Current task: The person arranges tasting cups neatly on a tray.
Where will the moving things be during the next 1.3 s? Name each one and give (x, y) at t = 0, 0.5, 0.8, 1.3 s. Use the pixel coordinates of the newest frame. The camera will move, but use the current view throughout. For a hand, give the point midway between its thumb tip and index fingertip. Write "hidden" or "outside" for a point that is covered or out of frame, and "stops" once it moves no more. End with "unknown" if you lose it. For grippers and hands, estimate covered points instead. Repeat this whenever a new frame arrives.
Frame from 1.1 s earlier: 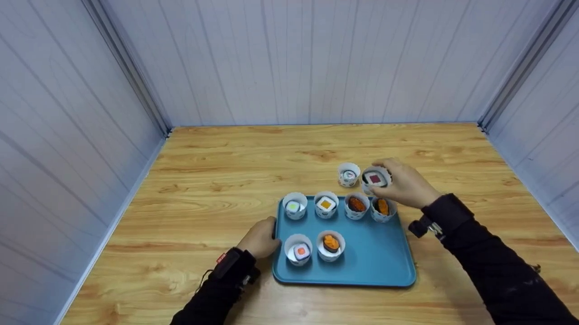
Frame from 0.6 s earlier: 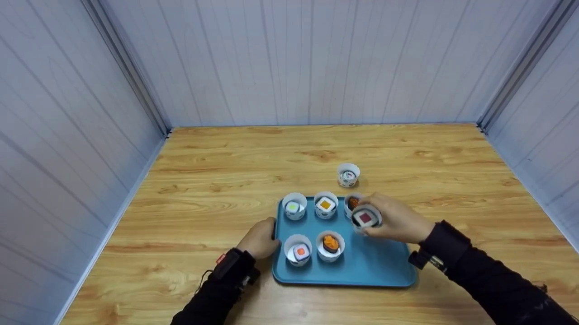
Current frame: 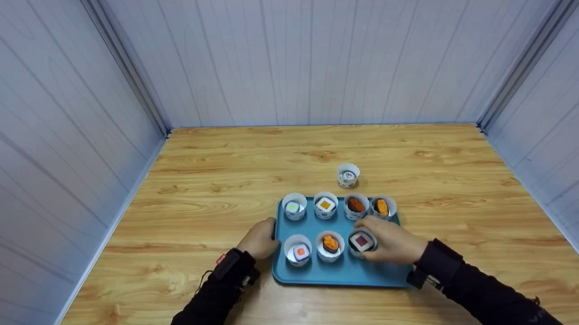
right hand: (355, 240) (353, 228) (351, 199) (346, 154)

